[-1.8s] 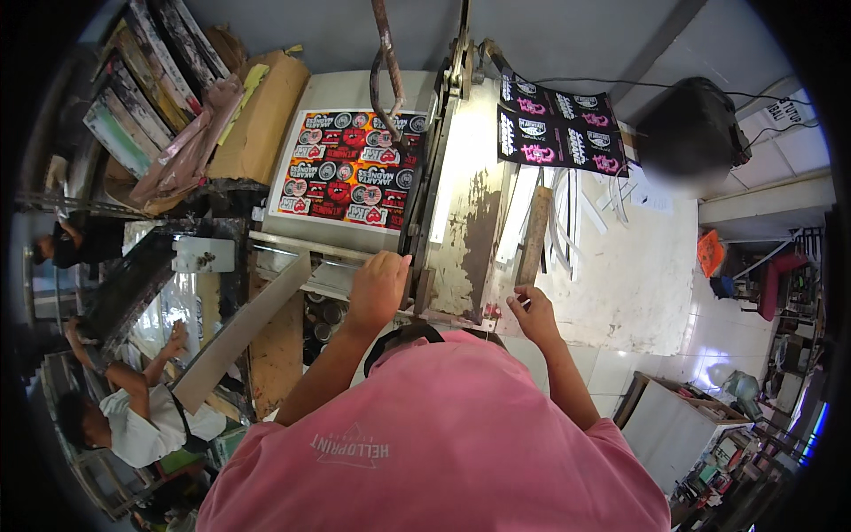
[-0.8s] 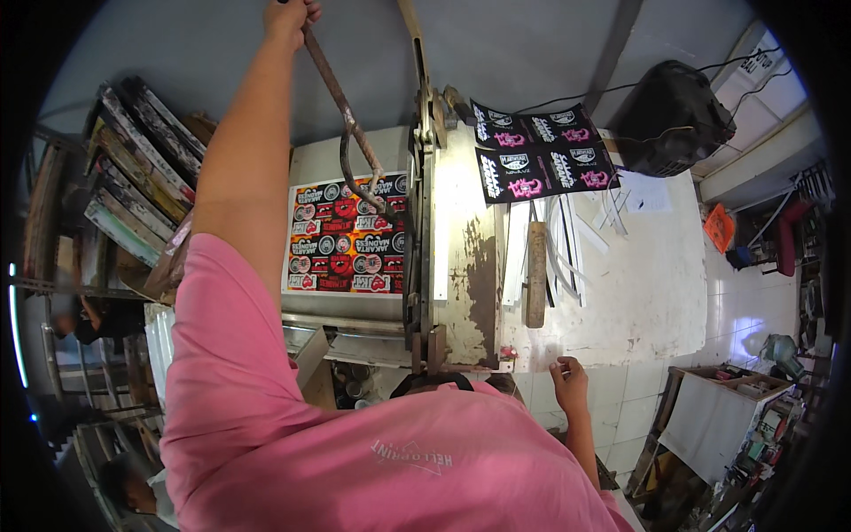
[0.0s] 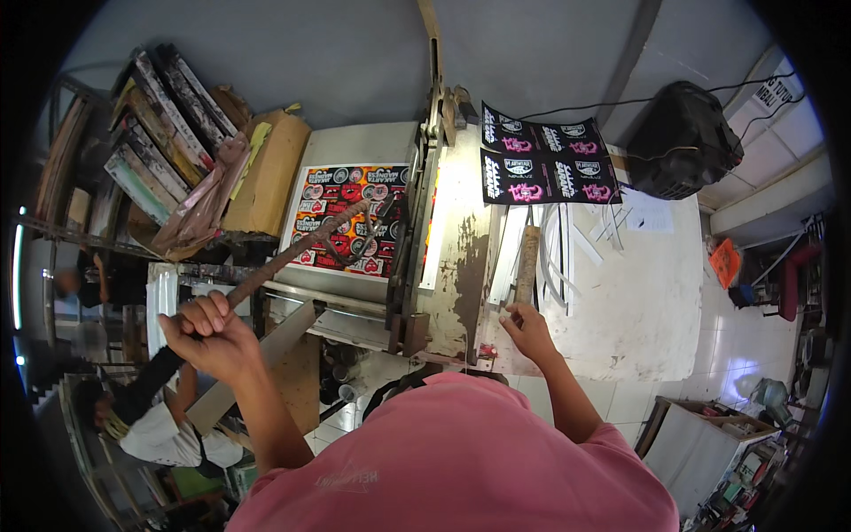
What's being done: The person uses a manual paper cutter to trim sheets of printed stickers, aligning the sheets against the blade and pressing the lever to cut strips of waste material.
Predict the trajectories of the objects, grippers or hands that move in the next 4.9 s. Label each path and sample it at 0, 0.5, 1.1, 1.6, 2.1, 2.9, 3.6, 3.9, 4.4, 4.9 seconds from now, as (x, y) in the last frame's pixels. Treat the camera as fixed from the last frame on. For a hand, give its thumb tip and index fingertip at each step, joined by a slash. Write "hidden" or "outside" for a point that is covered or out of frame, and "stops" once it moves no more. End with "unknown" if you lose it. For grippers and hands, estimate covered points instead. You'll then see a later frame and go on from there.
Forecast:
rusty metal lever with black grip: (259, 277) (268, 272) (306, 75) (289, 110) (282, 274) (264, 281) (295, 323) (307, 326) (321, 337) (337, 333)
left hand: (156, 320)/(187, 332) (156, 311)/(185, 332) outside/(266, 5) (210, 34)/(214, 41) (161, 330)/(191, 351) (112, 401)/(142, 376) (275, 453)/(262, 457) (301, 444)/(290, 451) (333, 433)/(320, 430) (354, 419)/(340, 413)
right hand: (503, 320)/(509, 312) (499, 324)/(504, 314) (518, 337)/(524, 330) (528, 326)/(533, 318) (495, 299)/(498, 289) (461, 306)/(465, 295) (464, 314)/(467, 305) (463, 308)/(466, 301) (451, 310)/(455, 305) (452, 322)/(456, 314)

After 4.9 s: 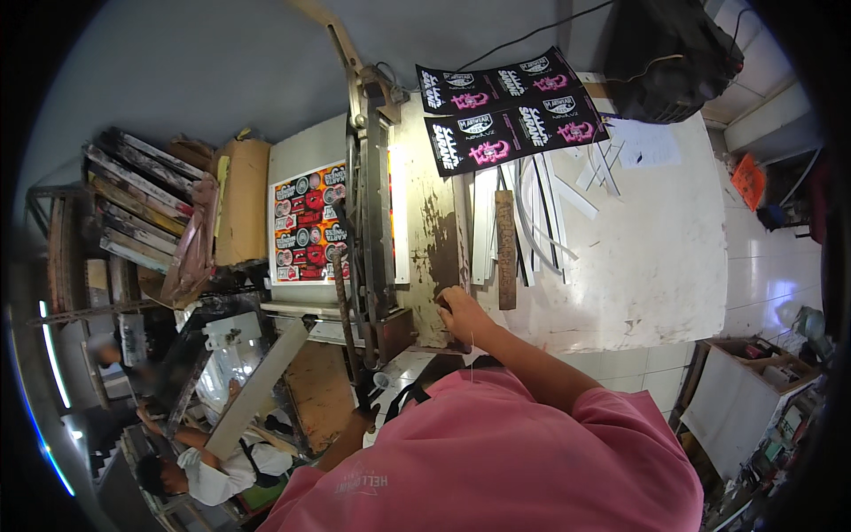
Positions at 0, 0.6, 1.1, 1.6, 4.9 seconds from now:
rusty metal lever with black grip: (347, 332) (359, 333) (368, 329) (380, 329) hidden
left hand: (379, 412)/(367, 407) (386, 406)/(375, 400) (387, 399)/(376, 404) (389, 399)/(384, 410) unknown
right hand: (440, 310)/(442, 301) (444, 310)/(443, 299) (447, 308)/(446, 297) (448, 302)/(448, 297) (434, 264)/(433, 254)

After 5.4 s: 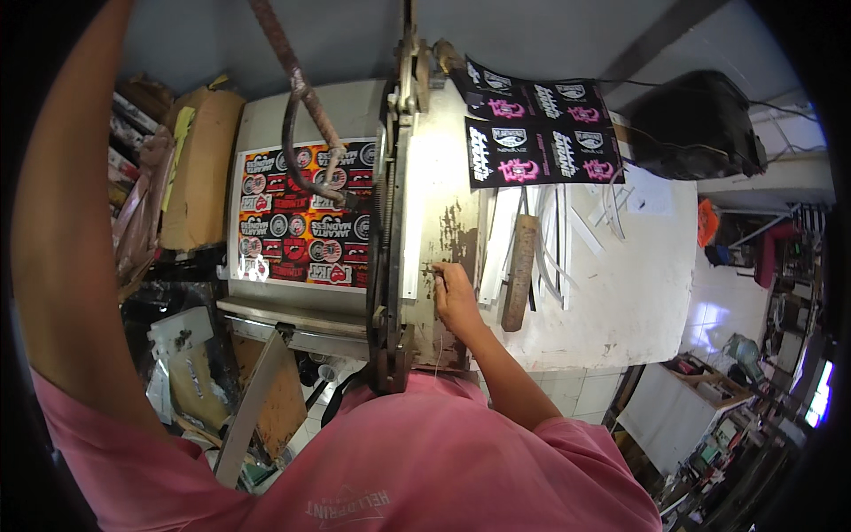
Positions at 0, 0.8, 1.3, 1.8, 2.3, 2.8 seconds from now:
long gray hinged guide board: (254, 399) (254, 399) (254, 399) (243, 405) (191, 294) (296, 197)
right hand: (439, 278)/(437, 266) (437, 262)/(435, 249) (424, 246)/(417, 240) (428, 245)/(425, 235) (432, 251)/(430, 237) (506, 333)/(507, 316)

